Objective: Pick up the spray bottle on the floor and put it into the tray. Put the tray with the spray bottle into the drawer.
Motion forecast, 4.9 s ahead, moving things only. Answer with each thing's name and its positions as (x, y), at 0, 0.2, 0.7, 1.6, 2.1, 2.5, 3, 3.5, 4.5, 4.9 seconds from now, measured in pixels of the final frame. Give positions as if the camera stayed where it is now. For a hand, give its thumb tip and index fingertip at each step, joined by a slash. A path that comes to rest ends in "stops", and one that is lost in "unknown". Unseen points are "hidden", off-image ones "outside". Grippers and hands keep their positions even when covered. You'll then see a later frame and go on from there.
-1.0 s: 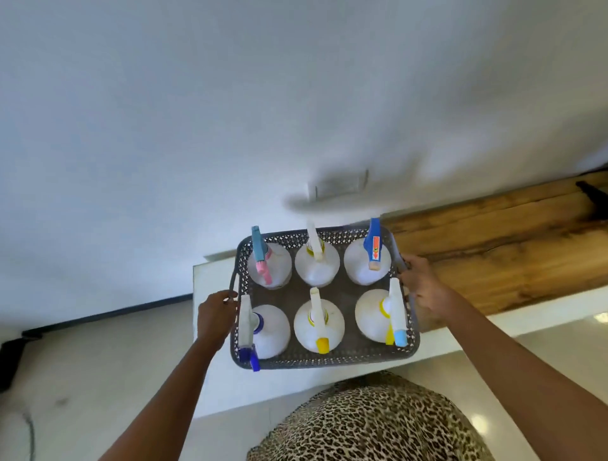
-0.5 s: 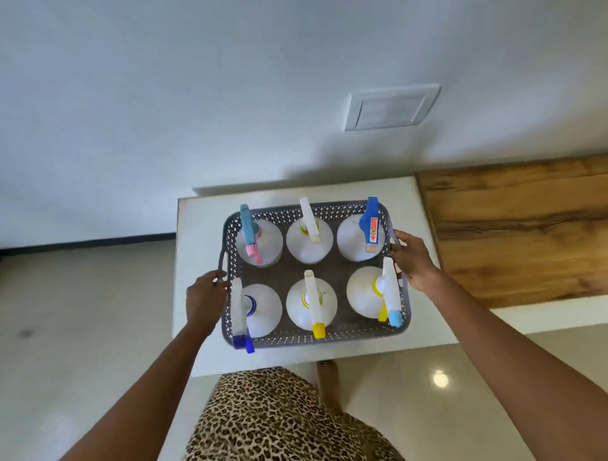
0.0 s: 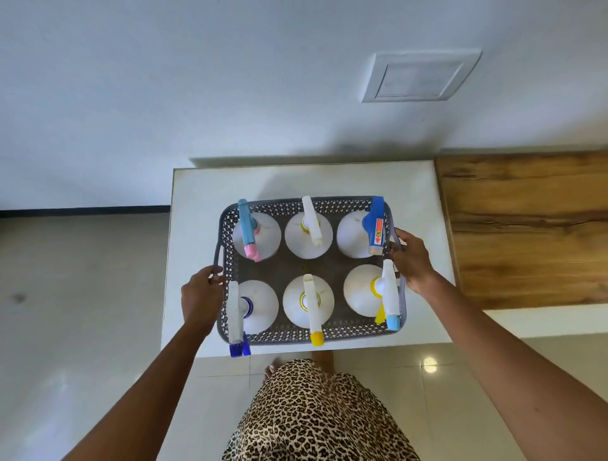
white cabinet drawer: hidden hidden hidden (313, 341) (306, 302) (305, 309) (317, 395) (318, 424) (320, 434) (320, 434)
left hand: (211, 279)/(219, 268) (212, 282)/(218, 271) (207, 318)/(210, 296) (262, 374)/(292, 366) (257, 338)/(287, 323) (261, 340)/(289, 325) (297, 444)/(288, 431) outside outside (250, 433)/(218, 398)
right hand: (383, 249)/(379, 236) (383, 250)/(379, 237) (396, 262)/(405, 247) (368, 362)/(341, 361) (351, 330)/(320, 317) (346, 336)/(323, 323) (328, 444)/(342, 423) outside outside (362, 423)/(387, 390)

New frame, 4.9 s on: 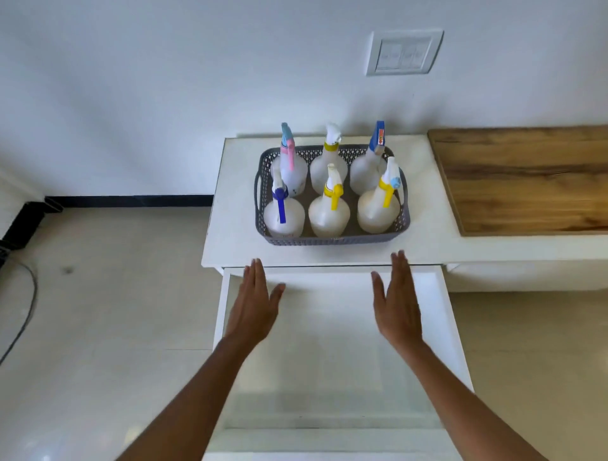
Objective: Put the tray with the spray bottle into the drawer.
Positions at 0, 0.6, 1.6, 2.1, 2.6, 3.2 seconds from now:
gray plastic tray with six spray bottles: (331, 195) (329, 200) (341, 295) (338, 348) (333, 337) (332, 337)
left hand: (280, 282)/(255, 257) (262, 203)/(265, 203) (246, 310)/(253, 303) (257, 365)/(260, 358) (268, 352)/(274, 347) (270, 351)/(276, 348)
right hand: (374, 274)/(394, 252) (401, 180)/(399, 181) (441, 283)/(431, 284) (424, 344)/(418, 341) (400, 333)/(402, 331) (396, 340)/(395, 335)

